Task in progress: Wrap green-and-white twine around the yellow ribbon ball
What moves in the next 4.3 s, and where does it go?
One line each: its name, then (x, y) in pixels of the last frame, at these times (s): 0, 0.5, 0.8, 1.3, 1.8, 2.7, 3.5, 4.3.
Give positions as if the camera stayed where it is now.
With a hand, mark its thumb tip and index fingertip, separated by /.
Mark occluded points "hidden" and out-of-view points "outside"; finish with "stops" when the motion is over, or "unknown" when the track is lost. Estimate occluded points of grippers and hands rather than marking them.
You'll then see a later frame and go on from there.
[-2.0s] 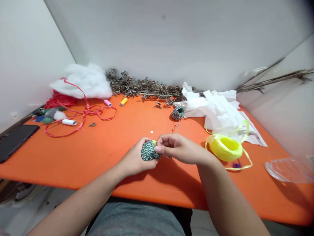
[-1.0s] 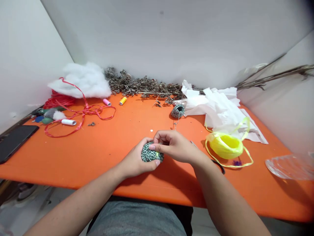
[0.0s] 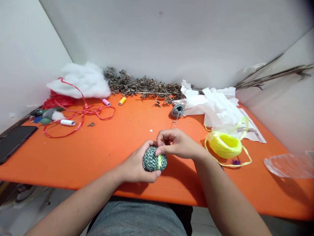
twine-wrapped yellow ribbon ball: (154, 160) (155, 164) (158, 170) (155, 167) (135, 136) (139, 139) (139, 141) (136, 137)
green-and-white twine strand: (159, 149) (160, 152) (162, 151) (156, 145) (147, 136) (151, 138) (141, 134) (140, 134)
left hand: (158, 174)/(159, 150) (157, 178)/(159, 153) (158, 186)/(161, 157) (157, 182)/(158, 154) (133, 132)/(138, 129) (142, 134)/(143, 133) (145, 136)/(143, 133) (150, 138)/(137, 131)
right hand: (154, 157)/(161, 149) (156, 157)/(161, 151) (156, 152)/(164, 147) (152, 142)/(160, 144) (150, 137)/(147, 139) (150, 140)/(151, 144) (143, 132)/(144, 136) (143, 134)/(143, 138)

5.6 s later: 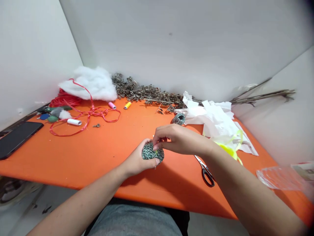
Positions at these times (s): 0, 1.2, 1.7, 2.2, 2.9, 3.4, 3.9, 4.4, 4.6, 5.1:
twine-wrapped yellow ribbon ball: (153, 152) (157, 168) (156, 168) (157, 170) (165, 202) (166, 198) (151, 173) (139, 138) (140, 139) (150, 151)
green-and-white twine strand: (155, 147) (163, 153) (163, 154) (163, 154) (171, 175) (164, 169) (158, 147) (142, 152) (144, 155) (157, 142)
left hand: (160, 160)/(156, 145) (158, 185)/(161, 156) (158, 184)/(160, 155) (159, 186)/(162, 159) (166, 214)/(173, 197) (165, 203)/(173, 213) (160, 186)/(152, 157) (138, 132)/(141, 132) (142, 134)/(141, 135) (156, 148)/(151, 143)
right hand: (156, 146)/(155, 149) (162, 156)/(164, 153) (162, 156)/(164, 154) (162, 155)/(164, 155) (175, 172)/(170, 176) (167, 168)/(165, 171) (150, 157)/(151, 160) (144, 152)/(145, 158) (145, 158)/(148, 164) (156, 144)/(160, 148)

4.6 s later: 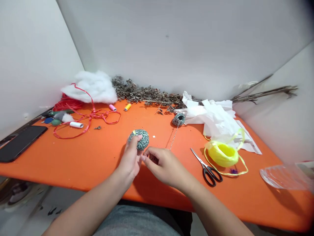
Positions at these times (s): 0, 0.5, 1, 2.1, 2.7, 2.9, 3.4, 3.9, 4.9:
twine-wrapped yellow ribbon ball: (139, 140) (149, 151) (154, 156) (143, 146) (141, 144) (141, 145) (144, 149) (150, 150) (158, 159)
green-and-white twine strand: (143, 155) (154, 142) (155, 144) (145, 150) (149, 159) (150, 160) (153, 148) (156, 150) (158, 153)
left hand: (141, 134)/(140, 136) (154, 149)/(150, 143) (161, 153)/(156, 145) (148, 142)/(145, 140) (142, 139)/(142, 138) (144, 141)/(141, 138) (152, 148)/(142, 139) (162, 154)/(147, 140) (165, 174)/(156, 145)
right hand: (144, 158)/(147, 164) (153, 144)/(157, 148) (153, 145)/(156, 148) (145, 148)/(148, 157) (151, 154)/(154, 162) (153, 155)/(155, 164) (152, 145)/(157, 152) (159, 145)/(164, 154) (156, 154)/(164, 152)

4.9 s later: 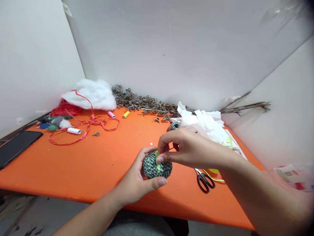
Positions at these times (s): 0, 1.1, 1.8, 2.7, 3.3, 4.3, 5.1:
twine-wrapped yellow ribbon ball: (157, 165) (160, 181) (161, 186) (160, 193) (157, 191) outside (146, 172)
green-and-white twine strand: (158, 159) (167, 171) (168, 178) (164, 197) (159, 169) (166, 187) (158, 181)
left hand: (164, 179)/(155, 151) (162, 203)/(163, 167) (162, 208)/(161, 166) (163, 207)/(167, 176) (151, 208)/(151, 155) outside/(164, 194) (142, 161)/(148, 161)
right hand: (157, 160)/(163, 158) (166, 175)/(168, 169) (166, 182)/(168, 176) (163, 198)/(168, 193) (157, 168)/(158, 170) (149, 207)/(146, 215) (161, 181)/(157, 186)

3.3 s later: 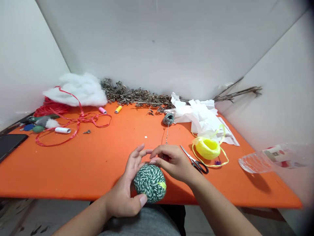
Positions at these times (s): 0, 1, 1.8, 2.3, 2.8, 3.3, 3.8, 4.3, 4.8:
twine-wrapped yellow ribbon ball: (150, 183) (144, 234) (140, 165) (141, 160) (141, 160) (148, 174) (153, 186) (155, 192) (153, 183)
green-and-white twine strand: (151, 161) (160, 177) (152, 173) (151, 176) (152, 175) (153, 175) (149, 174) (151, 175) (152, 168)
left hand: (144, 199)/(143, 147) outside/(157, 185) (135, 155)/(141, 154) (135, 149)/(144, 152) (136, 149)/(146, 156) (146, 156)/(154, 164) (151, 166)/(156, 169) (153, 177)/(157, 172) (155, 179)/(155, 162)
right hand: (149, 160)/(151, 162) (143, 198)/(141, 206) (155, 172)/(152, 177) (155, 178)/(154, 183) (157, 179)/(161, 186) (157, 172)/(162, 178) (150, 176)/(153, 173) (149, 179)/(155, 176) (150, 176)/(157, 170)

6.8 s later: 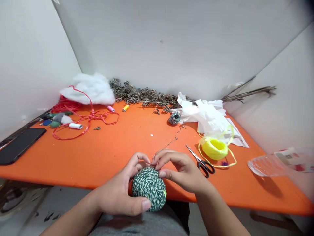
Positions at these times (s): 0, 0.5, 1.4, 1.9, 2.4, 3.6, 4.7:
twine-wrapped yellow ribbon ball: (149, 189) (149, 189) (156, 175) (157, 179) (157, 179) (149, 145) (144, 143)
green-and-white twine strand: (155, 166) (162, 168) (168, 156) (160, 157) (163, 158) (159, 150) (161, 154)
left hand: (149, 204)/(149, 167) (146, 210)/(151, 168) (154, 192)/(156, 162) (152, 196)/(158, 163) (150, 195)/(163, 170) (145, 137)/(152, 137) (139, 136)/(146, 135)
right hand: (157, 176)/(156, 172) (159, 170)/(151, 162) (170, 150)/(170, 154) (159, 152)/(161, 157) (161, 156)/(163, 158) (159, 152)/(164, 158) (168, 156)/(170, 163)

